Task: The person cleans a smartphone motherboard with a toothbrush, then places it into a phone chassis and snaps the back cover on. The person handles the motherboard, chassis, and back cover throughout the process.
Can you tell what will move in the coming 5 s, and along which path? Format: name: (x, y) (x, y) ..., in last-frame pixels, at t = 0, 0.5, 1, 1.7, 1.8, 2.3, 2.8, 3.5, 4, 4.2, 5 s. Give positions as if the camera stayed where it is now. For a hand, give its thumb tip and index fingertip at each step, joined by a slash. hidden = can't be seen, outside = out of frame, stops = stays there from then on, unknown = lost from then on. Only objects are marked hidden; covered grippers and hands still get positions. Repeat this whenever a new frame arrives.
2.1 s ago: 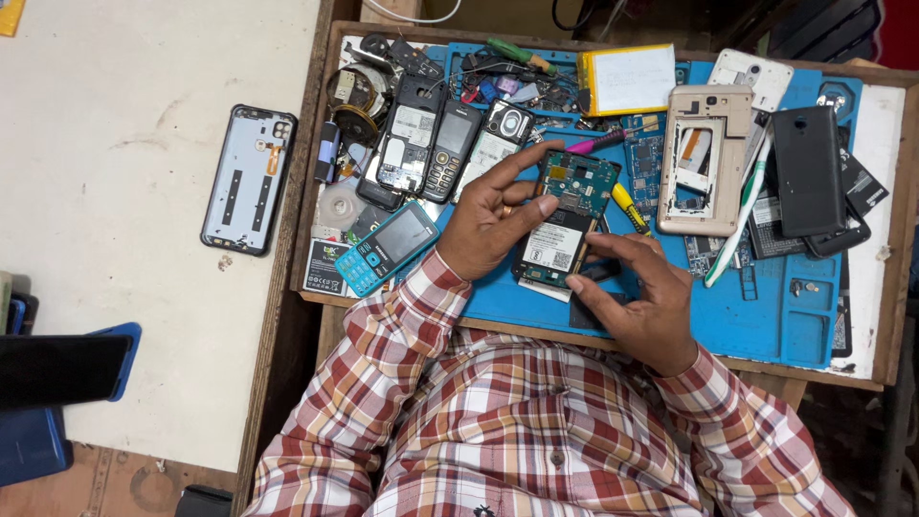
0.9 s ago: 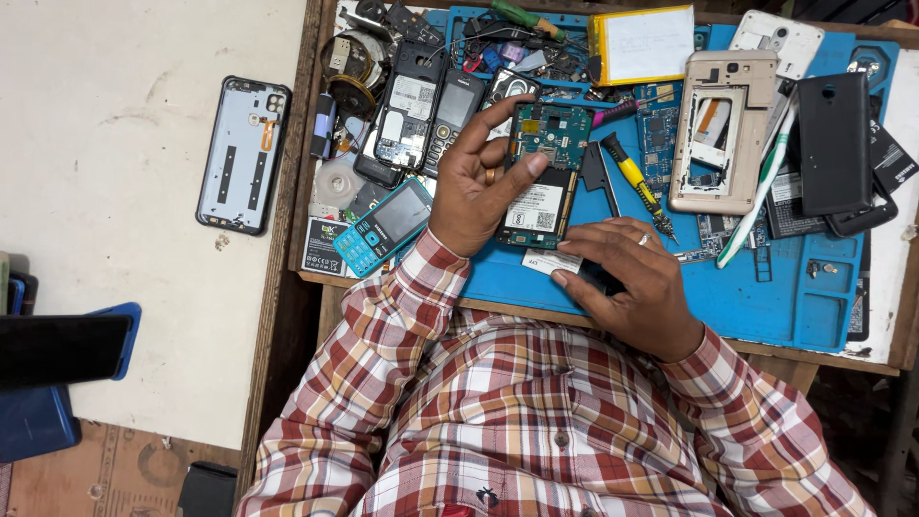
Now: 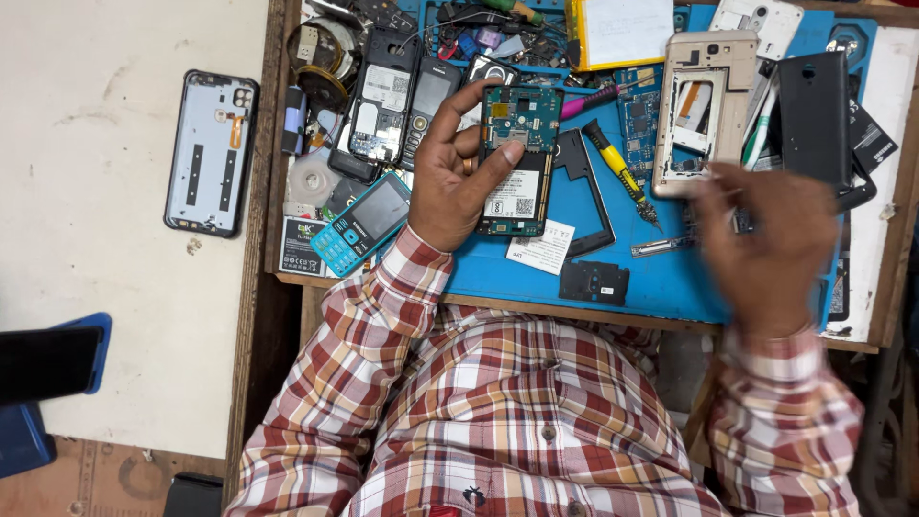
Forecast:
opened smartphone with green motherboard: (515, 161) (515, 159) (509, 160) (519, 218) (521, 217) (505, 207) (508, 221) (494, 212) (489, 208) (486, 203) (510, 224)
green and white toothbrush: (757, 141) (726, 174) (729, 163) (528, 246) (531, 240) (535, 236) (504, 237) (543, 212) (530, 221) (511, 250) (559, 261)
left hand: (518, 148)/(495, 83) (509, 142)/(492, 74) (498, 145)/(491, 77) (509, 210)/(514, 170) (514, 207)/(516, 169) (489, 194)/(493, 154) (500, 210)/(502, 165) (485, 204)/(480, 157) (477, 197)/(476, 154) (474, 190)/(474, 148) (493, 198)/(506, 172)
right hand: (690, 184)/(706, 178) (721, 205)/(736, 170) (750, 218)/(780, 172) (630, 249)/(619, 223) (621, 255)/(622, 223) (622, 249)/(616, 222) (604, 249)/(597, 224) (626, 225)/(622, 196) (616, 234)/(618, 207) (598, 256)/(592, 231) (618, 252)/(604, 222)

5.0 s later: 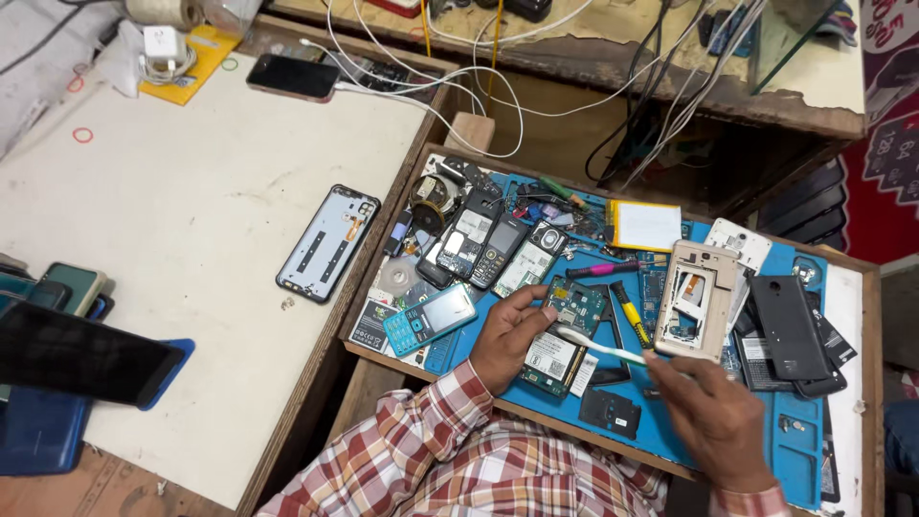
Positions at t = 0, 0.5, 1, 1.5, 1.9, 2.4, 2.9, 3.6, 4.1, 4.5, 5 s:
opened smartphone with green motherboard: (561, 337) (562, 329) (574, 335) (576, 341) (568, 326) (565, 310) (594, 347) (590, 367) (589, 362) stops
green and white toothbrush: (632, 358) (632, 344) (630, 339) (611, 326) (631, 324) (658, 307) (624, 295) (616, 301) (621, 297) (602, 300) (607, 300)
left hand: (552, 312)/(564, 295) (556, 301)/(571, 287) (565, 317)/(577, 293) (575, 322)/(585, 298) (559, 305)/(569, 279) (557, 300)/(559, 267) (588, 347)/(593, 280) (595, 359)/(604, 305) (583, 328)/(593, 319) (577, 321)/(583, 312) (577, 331)/(586, 315)
right hand: (654, 380)/(646, 350) (657, 366)/(645, 333) (641, 358)/(637, 323) (624, 348)/(624, 315) (638, 340)/(642, 311) (658, 337)/(665, 302) (640, 342)/(629, 324) (629, 332)/(619, 322) (625, 332)/(615, 324) (609, 346)/(603, 329) (618, 355)/(612, 339)

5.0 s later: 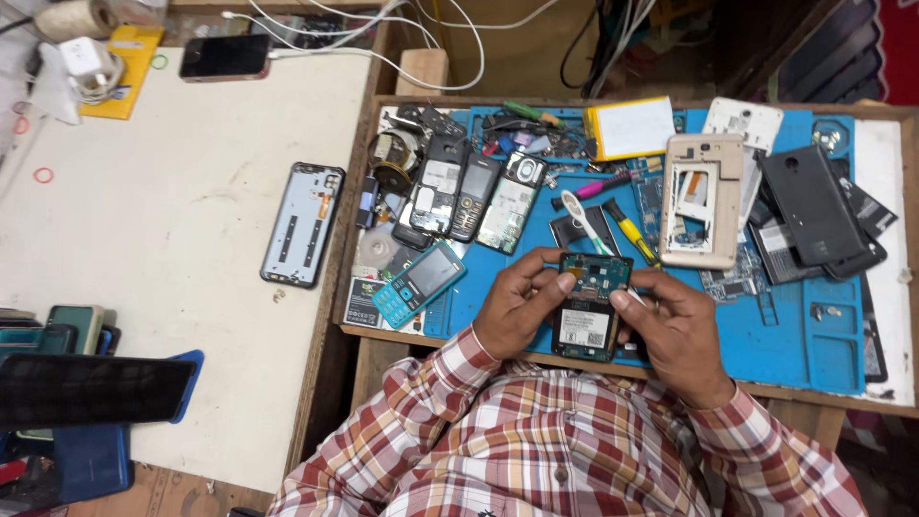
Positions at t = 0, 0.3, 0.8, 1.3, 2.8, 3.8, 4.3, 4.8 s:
opened smartphone with green motherboard: (589, 307) (589, 310) (592, 311) (591, 313) (562, 258) (563, 262) (554, 258) (578, 288)
green and white toothbrush: (597, 243) (598, 249) (595, 243) (594, 244) (620, 319) (616, 324) (621, 246) (628, 249)
left hand: (566, 282)/(577, 263) (567, 287)/(576, 268) (561, 279)/(578, 261) (575, 297)/(584, 265) (534, 260)/(528, 230) (537, 262)/(531, 236) (527, 250)/(523, 231) (556, 278)/(558, 250)
right hand: (618, 299)/(611, 282) (613, 302)/(609, 286) (623, 299)/(615, 290) (621, 299)/(614, 289) (599, 319)/(596, 309) (581, 326)/(591, 308) (625, 292)/(620, 280) (634, 295)/(634, 287)

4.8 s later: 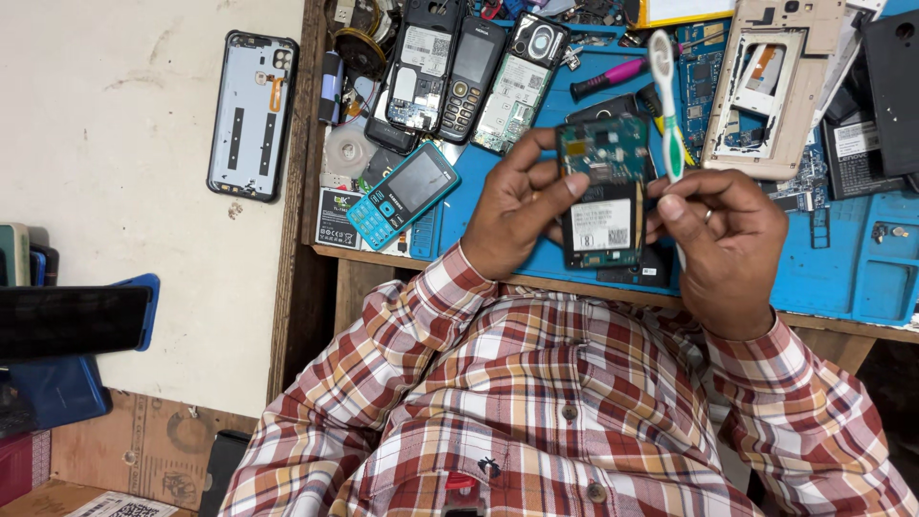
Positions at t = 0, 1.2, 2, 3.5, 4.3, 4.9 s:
opened smartphone with green motherboard: (602, 192) (621, 227) (631, 235) (611, 241) (587, 178) (586, 161)
green and white toothbrush: (672, 141) (658, 143) (671, 140) (648, 156) (625, 153) hidden
left hand: (577, 180)/(580, 142) (593, 201)/(601, 195) (603, 221)/(620, 184) (594, 211)/(585, 211) (539, 154)/(545, 151) (525, 146)/(530, 146)
right hand: (671, 202)/(673, 191) (659, 206)/(664, 198) (676, 196)/(666, 196) (650, 212)/(651, 200) (633, 234)/(627, 193) (619, 231)/(619, 214)

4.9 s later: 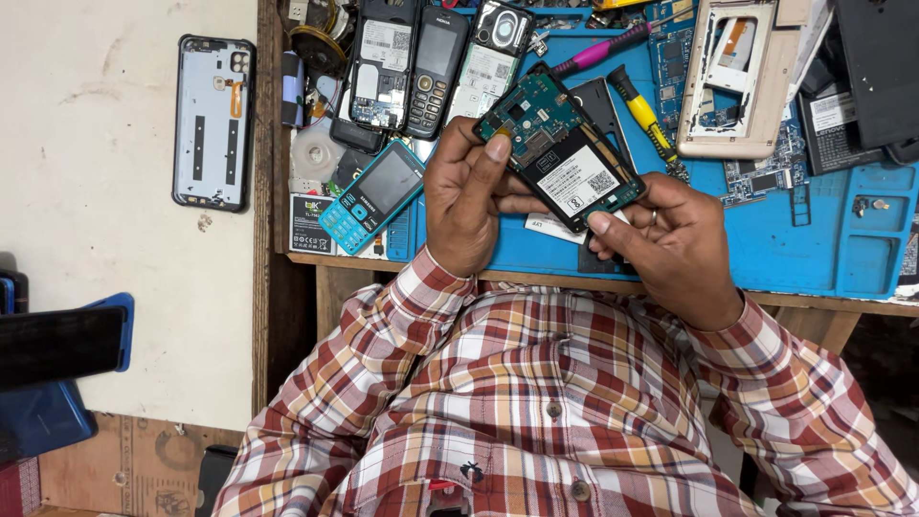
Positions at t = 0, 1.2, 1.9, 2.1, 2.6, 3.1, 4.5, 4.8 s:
opened smartphone with green motherboard: (561, 151) (550, 152) (523, 157) (517, 162) (514, 167) (520, 165) (513, 168) (515, 170)
green and white toothbrush: hidden (625, 151) (861, 62) (858, 61) (808, 67) (806, 62) (753, 82) (753, 82)
white LYF phone battery: hidden hidden hidden hidden hidden hidden (664, 163) (675, 196)
left hand: (495, 141)/(502, 139) (484, 127)/(501, 131) (469, 124)/(487, 114) (465, 125)/(482, 116) (467, 126)/(481, 119) (472, 127)/(483, 130) (471, 133)/(482, 130) (477, 133)/(487, 137)
right hand: (601, 220)/(600, 203) (629, 214)/(634, 194) (810, 131)/(816, 119) (803, 139)/(815, 118) (776, 161)/(794, 140) (773, 156)/(789, 128) (671, 181)/(700, 165) (673, 196)/(713, 184)

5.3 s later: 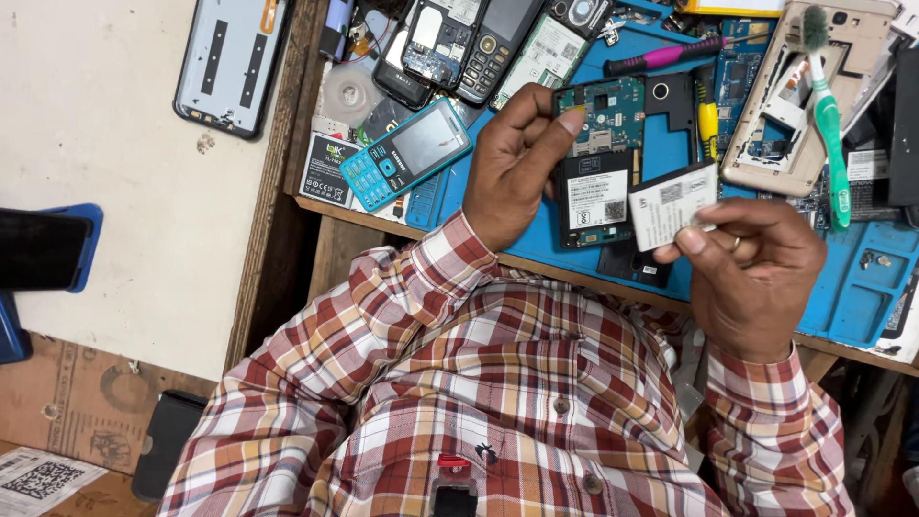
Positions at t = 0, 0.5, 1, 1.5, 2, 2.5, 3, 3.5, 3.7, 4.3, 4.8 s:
opened smartphone with green motherboard: (599, 161) (607, 165) (608, 171) (611, 175) (616, 175) (630, 184) (671, 166) (665, 172) (666, 175) (639, 185) (644, 183)
white LYF phone battery: (675, 207) (621, 212) (608, 217) (610, 209) (613, 209) (623, 218) (658, 199) (655, 206) (654, 208) (631, 218) (639, 217)
left hand: (573, 119)/(570, 129) (583, 130)/(578, 136) (585, 132)/(582, 140) (587, 133)/(589, 138) (588, 135)/(591, 139) (598, 144)/(610, 139) (630, 204)/(642, 148) (632, 210)/(636, 163) (634, 211)/(635, 168) (631, 180)/(636, 150) (634, 186)/(632, 161)
right hand: (686, 228)/(709, 210) (636, 251)/(648, 214) (621, 259)/(631, 228) (625, 249)/(646, 214) (623, 248)/(675, 169) (630, 235)/(651, 180) (673, 213)/(691, 170) (675, 213)/(683, 182) (673, 214)/(682, 183) (657, 222)/(664, 189) (655, 219)/(667, 184)

